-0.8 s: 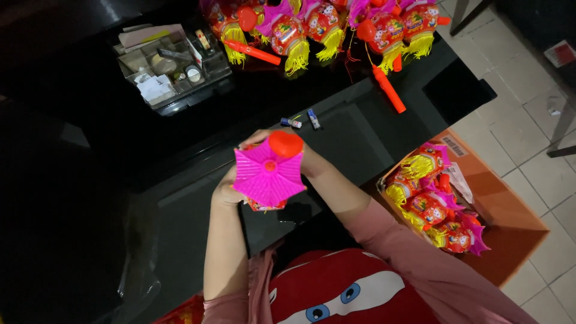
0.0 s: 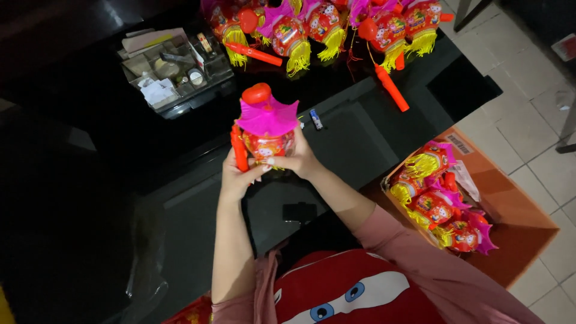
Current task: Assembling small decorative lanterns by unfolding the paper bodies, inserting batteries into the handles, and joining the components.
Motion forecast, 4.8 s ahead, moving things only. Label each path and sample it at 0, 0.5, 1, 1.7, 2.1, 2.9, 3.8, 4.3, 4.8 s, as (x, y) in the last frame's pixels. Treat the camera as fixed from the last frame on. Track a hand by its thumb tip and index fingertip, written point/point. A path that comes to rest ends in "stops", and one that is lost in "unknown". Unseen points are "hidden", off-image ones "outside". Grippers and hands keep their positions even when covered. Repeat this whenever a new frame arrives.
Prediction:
red lantern with pink roof and red handle: (267, 135) (262, 152) (265, 152) (266, 138) (276, 130) (265, 142) (236, 141) (245, 154) (234, 147)
left hand: (266, 167)/(251, 142) (239, 160)/(235, 141) (240, 157)/(236, 156) (253, 155)/(247, 150) (266, 159)/(261, 152) (269, 164)/(251, 142) (241, 167)/(236, 165) (241, 169)/(230, 160) (244, 172)/(227, 151)
right hand: (263, 164)/(275, 119) (272, 182)/(267, 137) (278, 181)/(268, 145) (266, 166)/(276, 125) (271, 158)/(287, 122) (265, 176)/(275, 130) (261, 167)/(268, 173) (270, 167)/(258, 137) (263, 179)/(268, 124)

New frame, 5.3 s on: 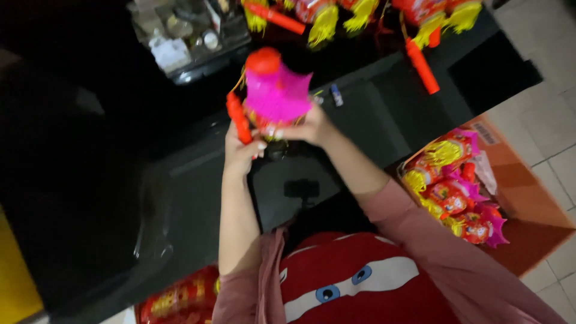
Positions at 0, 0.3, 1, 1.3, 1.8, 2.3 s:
red lantern with pink roof and red handle: (275, 101) (274, 92) (288, 76) (279, 77) (284, 79) (304, 81)
left hand: (268, 146)/(253, 119) (269, 129)/(263, 118) (257, 112)/(248, 86) (281, 103)/(266, 83) (274, 105)/(250, 76) (284, 125)/(277, 115)
right hand: (274, 138)/(276, 112) (279, 115)/(278, 84) (320, 64)/(274, 65) (313, 62)/(264, 60) (285, 121)/(271, 91) (304, 124)/(287, 98)

